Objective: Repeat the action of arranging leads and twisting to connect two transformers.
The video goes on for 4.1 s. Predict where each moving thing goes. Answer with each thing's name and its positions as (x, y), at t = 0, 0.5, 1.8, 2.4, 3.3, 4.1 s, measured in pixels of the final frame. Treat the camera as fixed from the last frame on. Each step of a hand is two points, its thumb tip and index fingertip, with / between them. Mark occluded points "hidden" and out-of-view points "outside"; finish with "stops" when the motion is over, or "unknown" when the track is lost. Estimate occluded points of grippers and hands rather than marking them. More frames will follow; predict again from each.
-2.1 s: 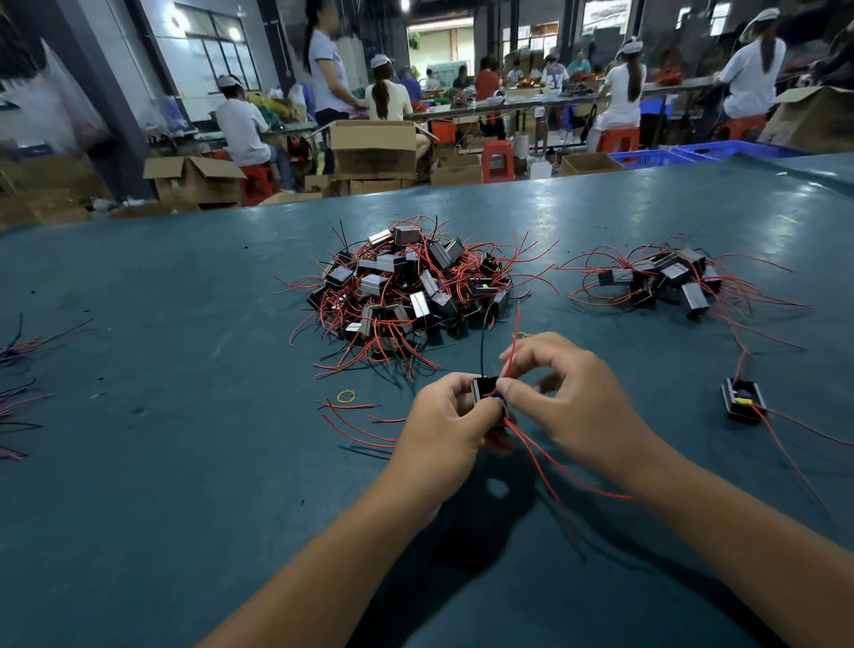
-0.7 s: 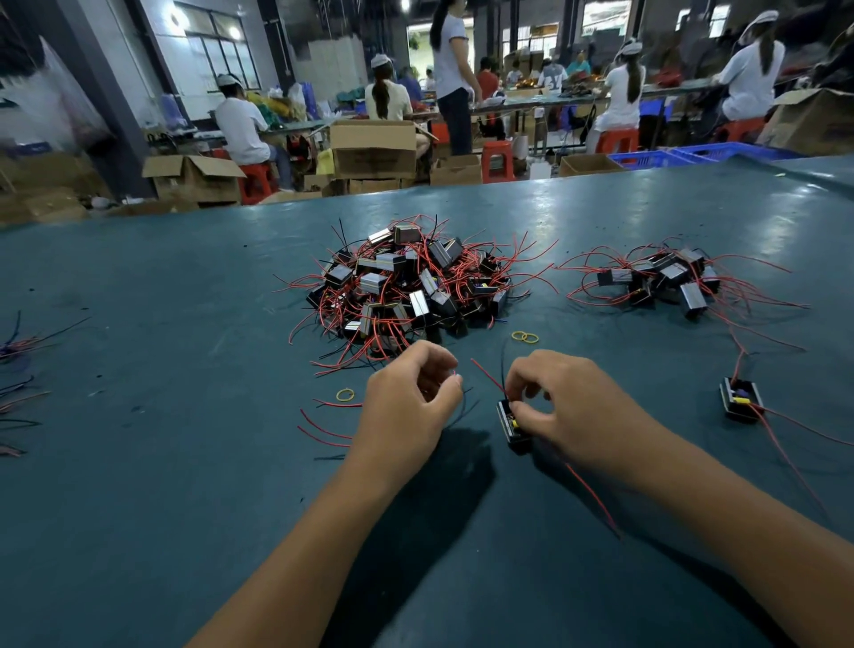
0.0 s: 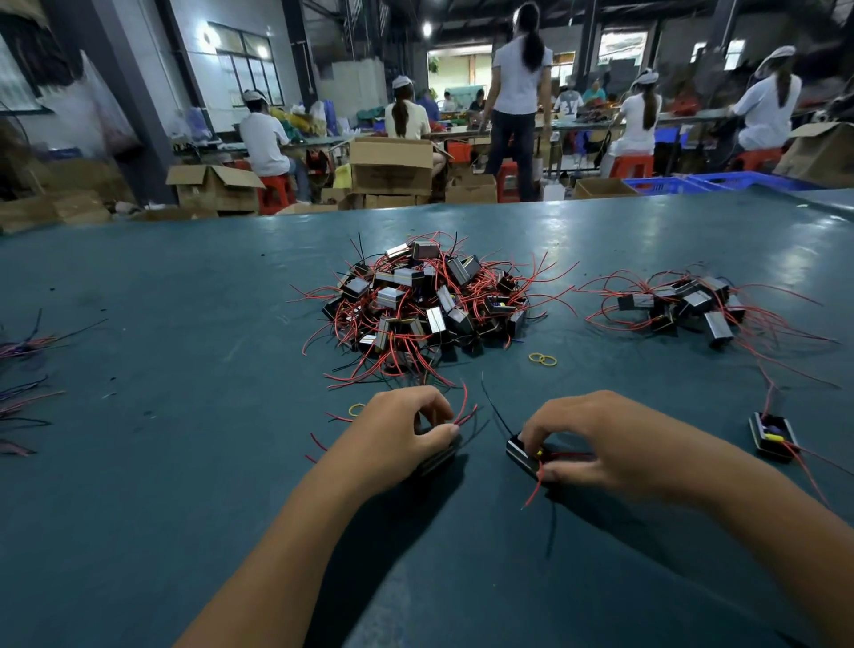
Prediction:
small black transformer with red and black leads: (524, 456) (532, 450) (526, 435) (533, 442) (542, 445) hidden
left hand: (459, 423)/(455, 420) (444, 423)/(452, 418) (486, 404)/(484, 407) (500, 412)/(503, 414) (504, 415)/(507, 420) (494, 405)/(496, 435)
right hand: (535, 472)/(529, 457) (507, 456)/(512, 432) (518, 407)/(515, 409) (522, 402)/(507, 395) (514, 397)/(510, 402) (510, 420)/(505, 423)

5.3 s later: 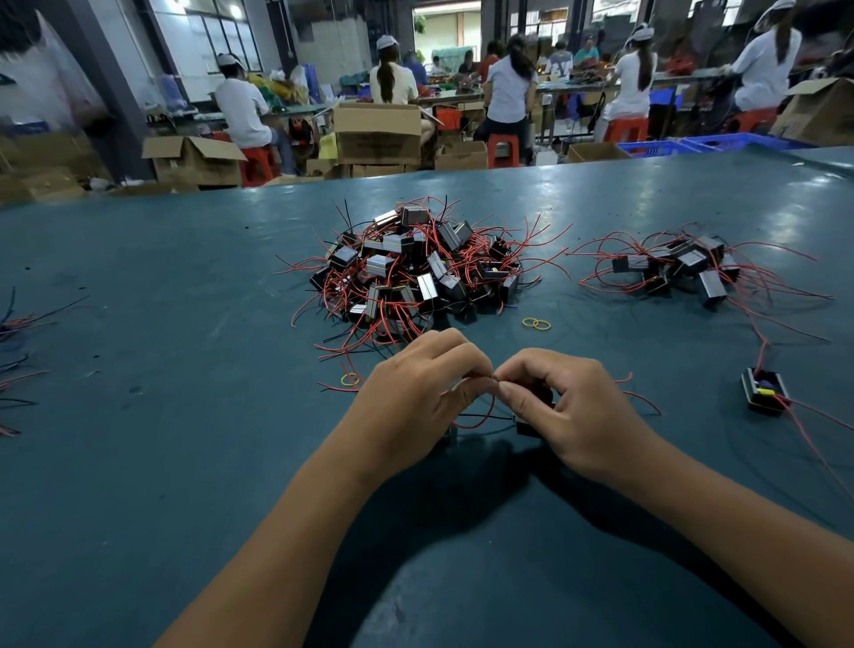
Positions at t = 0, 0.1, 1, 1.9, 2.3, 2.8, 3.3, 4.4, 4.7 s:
small black transformer with red and black leads: (531, 417) (533, 421) (532, 418) (533, 420) hidden hidden hidden (556, 430) (556, 430)
left hand: (494, 373)/(485, 376) (492, 371)/(484, 383) (491, 387)/(482, 378) (491, 371)/(490, 397) (478, 385)/(501, 383) (482, 376)/(503, 376) (484, 374)/(481, 400) (495, 429)/(491, 420) (486, 454)/(488, 448)
right hand: (495, 385)/(493, 391) (495, 385)/(492, 390) (495, 386)/(493, 393) (499, 388)/(502, 397) (504, 380)/(513, 393) (504, 381)/(513, 395) (495, 391)/(500, 400) (526, 361)/(525, 370) (513, 376)/(523, 387)

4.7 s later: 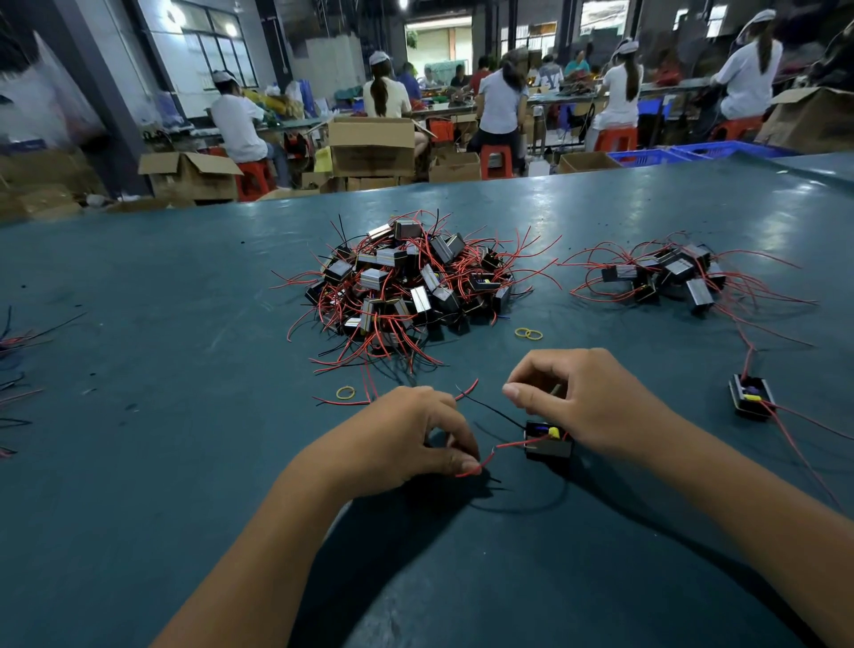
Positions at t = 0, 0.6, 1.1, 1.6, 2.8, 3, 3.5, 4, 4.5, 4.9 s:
left hand: (480, 465)/(481, 459) (463, 409)/(463, 414) (464, 390)/(463, 408) (471, 392)/(474, 411) (480, 400)/(481, 420) (478, 399)/(474, 425) (485, 401)/(489, 411) (480, 383)/(469, 402) (469, 386)/(471, 392) (477, 406)/(476, 399)
right hand: (505, 387)/(514, 398) (490, 409)/(490, 400) (497, 400)/(495, 407) (492, 388)/(491, 396) (485, 388)/(486, 393) (484, 388)/(487, 394) (488, 389)/(495, 401) (483, 407)/(489, 414) (486, 407)/(492, 411) (484, 413)/(488, 418)

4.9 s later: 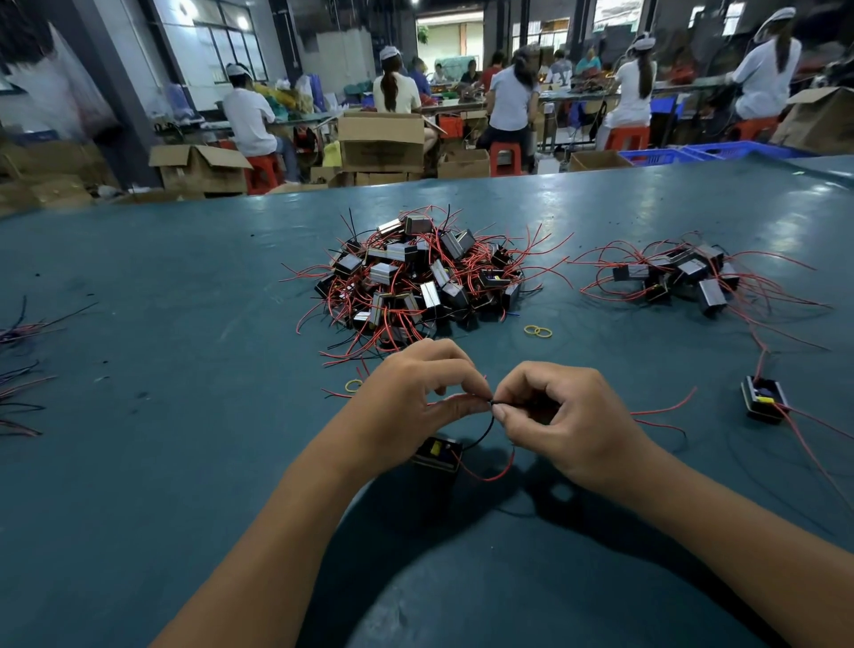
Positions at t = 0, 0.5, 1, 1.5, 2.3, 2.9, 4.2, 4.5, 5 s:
left hand: (487, 402)/(486, 394) (495, 397)/(483, 412) (488, 392)/(487, 416) (493, 402)/(494, 395) (489, 396)/(489, 423) (486, 400)/(489, 386) (493, 392)/(488, 395) (494, 393)/(485, 412) (497, 406)/(488, 415)

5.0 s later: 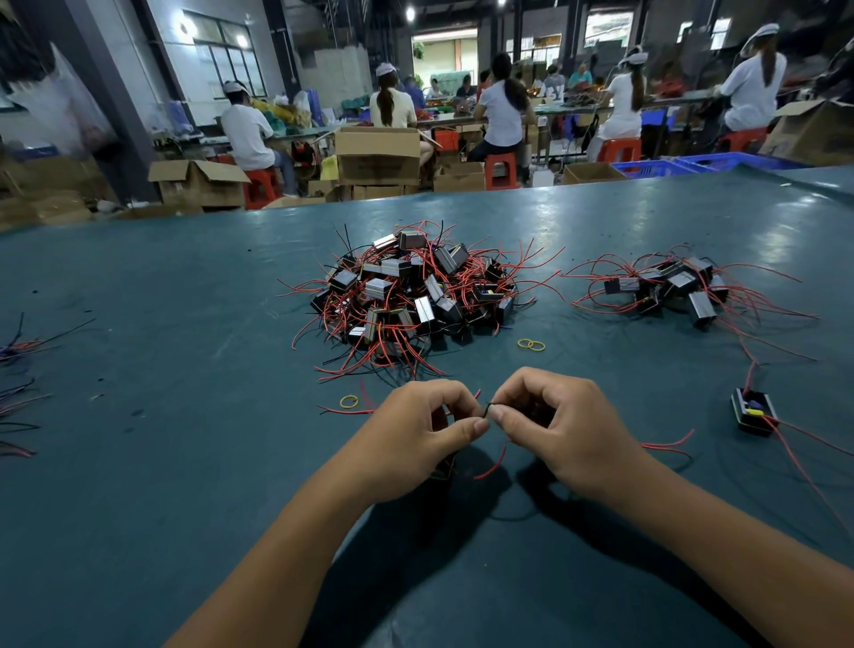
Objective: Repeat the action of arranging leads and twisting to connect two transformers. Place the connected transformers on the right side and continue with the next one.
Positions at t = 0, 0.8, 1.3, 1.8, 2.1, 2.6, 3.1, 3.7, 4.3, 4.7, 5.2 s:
small black transformer with red and black leads: hidden hidden (563, 444) (541, 396) (513, 408) (511, 401) (526, 383) (640, 294) (718, 281) stops
small black transformer with red and black leads: (442, 469) (425, 455) (416, 447) (447, 407) (473, 404) (483, 402) (501, 384) (626, 306) (694, 267) stops
left hand: (489, 422)/(480, 431) (488, 433)/(473, 436) (441, 469)/(424, 427) (459, 399)/(449, 408) (481, 398)/(471, 406) (487, 405)/(473, 407) (496, 381)/(475, 389) (443, 353)/(454, 379) (425, 356)/(439, 370) (426, 362)/(438, 373) (438, 361)/(447, 376)
right hand: (490, 409)/(498, 418) (496, 410)/(504, 417) (526, 410)/(522, 392) (523, 389)/(527, 381) (502, 403)/(501, 387) (501, 396)/(496, 379) (514, 387)/(512, 360) (630, 292)/(632, 299) (595, 220)/(602, 211) (472, 304)/(475, 272) (469, 247)/(496, 241)

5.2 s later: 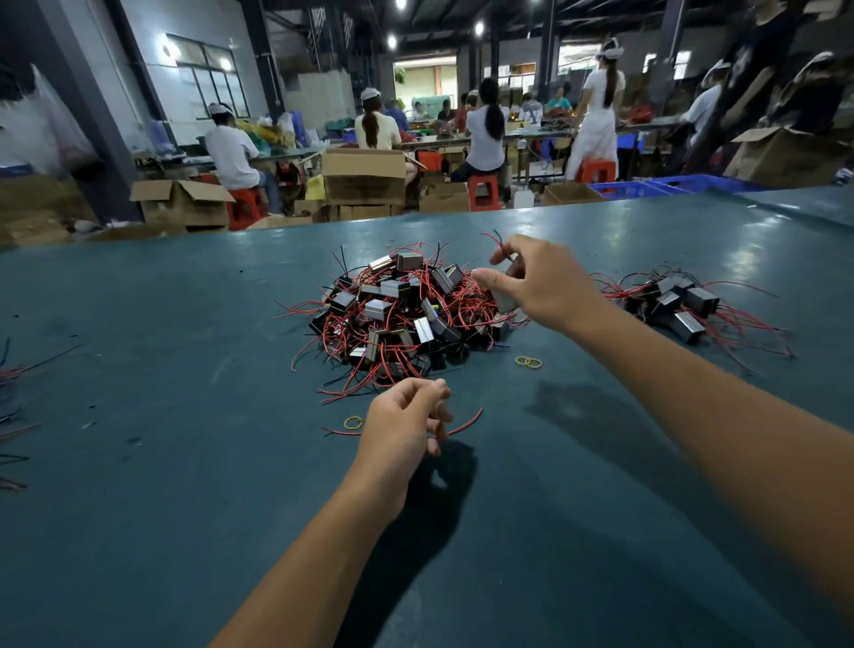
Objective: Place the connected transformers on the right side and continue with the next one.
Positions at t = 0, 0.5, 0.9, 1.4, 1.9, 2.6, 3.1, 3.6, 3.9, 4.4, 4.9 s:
small black transformer with yellow core and red leads: (507, 289) (505, 398) (483, 384) (497, 393) (501, 401) (500, 433) (492, 470) (498, 474) (495, 472) (488, 480) (490, 485)
left hand: (444, 382)/(452, 396) (511, 415)/(496, 392) (457, 387)/(484, 401) (490, 413)/(504, 409) (486, 418)/(501, 393) (433, 428)/(455, 415) (494, 475)/(486, 455) (496, 475)/(494, 474) (492, 475)/(491, 475) (497, 450)/(501, 449) (499, 454)/(499, 460)
right hand: (471, 271)/(494, 265) (498, 368)/(499, 385) (503, 387)/(498, 381) (511, 389)/(507, 389) (512, 393)/(515, 398) (507, 424)/(517, 445) (500, 419)/(508, 435) (519, 405)/(529, 411) (526, 404)/(537, 411) (521, 414)/(520, 416) (518, 396)/(521, 418)

